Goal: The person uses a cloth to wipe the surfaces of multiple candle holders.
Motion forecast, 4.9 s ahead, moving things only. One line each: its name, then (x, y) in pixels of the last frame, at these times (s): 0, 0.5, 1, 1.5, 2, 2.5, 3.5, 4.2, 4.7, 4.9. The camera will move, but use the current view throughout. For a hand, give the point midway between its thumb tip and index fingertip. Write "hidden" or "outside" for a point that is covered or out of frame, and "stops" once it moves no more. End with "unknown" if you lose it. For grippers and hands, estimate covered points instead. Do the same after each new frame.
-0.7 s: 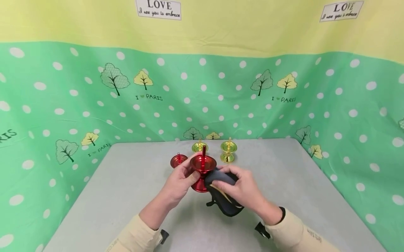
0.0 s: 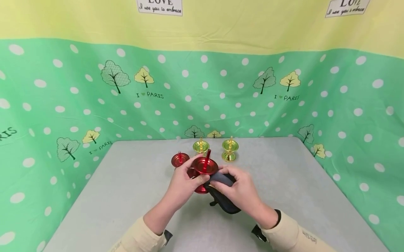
red candle holder: (204, 174) (203, 173) (203, 172) (203, 174) (205, 171) (204, 172) (206, 175) (213, 175) (205, 175) (204, 175)
gray and yellow cloth: (225, 192) (226, 190) (225, 190) (225, 193) (228, 189) (227, 191) (245, 190) (259, 191) stops
left hand: (205, 166) (203, 164) (199, 159) (203, 162) (201, 161) (201, 162) (203, 167) (210, 170) (200, 171) (200, 171)
right hand: (212, 182) (215, 179) (216, 178) (213, 180) (218, 176) (217, 181) (236, 177) (251, 179) (248, 178) (247, 179)

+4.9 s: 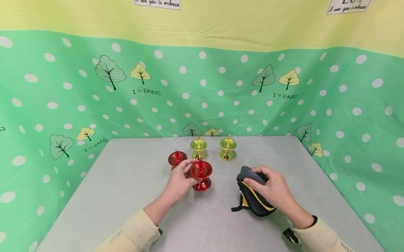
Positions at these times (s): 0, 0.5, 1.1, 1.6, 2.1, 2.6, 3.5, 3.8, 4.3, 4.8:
red candle holder: (201, 175) (161, 175) (155, 145) (166, 143) (167, 146) stops
gray and yellow cloth: (254, 192) (252, 191) (244, 186) (244, 188) (244, 187) (245, 188) (250, 190) (252, 191) (252, 191) (255, 190)
left hand: (197, 170) (156, 170) (148, 142) (159, 140) (160, 143) (155, 146) (166, 174) (173, 181) (212, 167) (222, 148)
right hand: (246, 178) (243, 178) (237, 173) (235, 176) (236, 176) (237, 176) (242, 177) (244, 178) (245, 178) (248, 177)

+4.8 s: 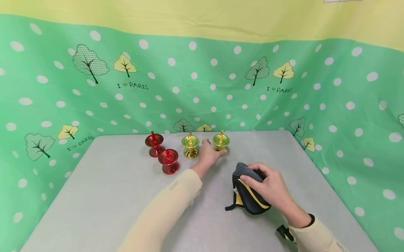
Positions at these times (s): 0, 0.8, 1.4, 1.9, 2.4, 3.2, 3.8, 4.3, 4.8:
gold candle holder: (220, 145) (221, 146) (218, 160) (191, 166) (193, 170) (195, 167) (196, 164) (196, 166) (194, 172)
gray and yellow cloth: (249, 189) (251, 189) (251, 185) (233, 171) (223, 160) (236, 155) (224, 177) (219, 184) (223, 187)
left hand: (215, 145) (217, 146) (218, 160) (192, 166) (193, 167) (196, 166) (195, 161) (196, 164) (197, 171)
right hand: (242, 176) (243, 176) (246, 171) (226, 167) (206, 166) (220, 155) (216, 162) (207, 170) (210, 178)

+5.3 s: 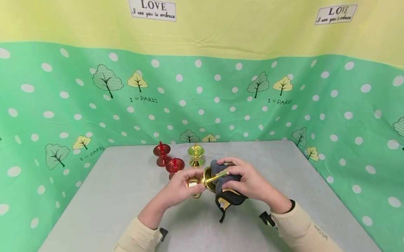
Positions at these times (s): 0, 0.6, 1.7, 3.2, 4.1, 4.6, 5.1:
gold candle holder: (203, 181) (203, 192) (198, 170) (200, 173) (205, 177) (205, 175) (203, 173)
gray and yellow cloth: (228, 185) (225, 184) (219, 188) (224, 187) (229, 186) (227, 193) (224, 192)
left hand: (205, 183) (203, 194) (197, 170) (200, 174) (203, 175) stops
right hand: (218, 186) (216, 187) (210, 173) (216, 173) (218, 173) (216, 177) (214, 177)

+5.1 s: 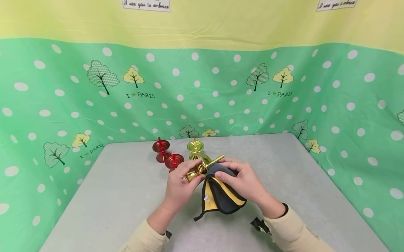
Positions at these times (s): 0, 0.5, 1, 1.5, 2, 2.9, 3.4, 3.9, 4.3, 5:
gold candle holder: (201, 169) (199, 168) (204, 165) (202, 166) (203, 163) (197, 163) stops
gray and yellow cloth: (223, 188) (227, 178) (220, 162) (221, 163) (216, 160) (210, 155) (213, 156) (216, 154) (212, 158) (212, 159)
left hand: (201, 169) (195, 165) (197, 162) (199, 164) (199, 160) (196, 162) (193, 157) (194, 159) (198, 163) (197, 161)
right hand: (213, 173) (218, 169) (210, 164) (213, 163) (207, 164) (202, 162) (205, 163) (206, 162) (204, 167) (203, 168)

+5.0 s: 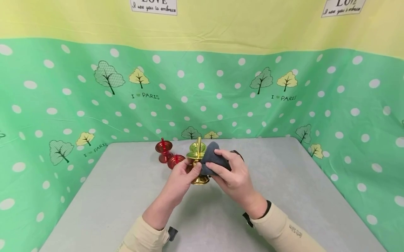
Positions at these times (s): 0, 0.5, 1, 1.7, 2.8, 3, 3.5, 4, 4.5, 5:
gold candle holder: (200, 166) (202, 167) (204, 169) (202, 167) (207, 175) (205, 172) (200, 165) (204, 169) (198, 168) (200, 171)
gray and yellow cloth: (216, 160) (223, 158) (221, 165) (223, 185) (227, 191) (229, 185) (215, 181) (223, 186) stops
right hand: (206, 169) (214, 164) (211, 170) (211, 172) (212, 171) (216, 173) (207, 182) (211, 176) (208, 181) (211, 180)

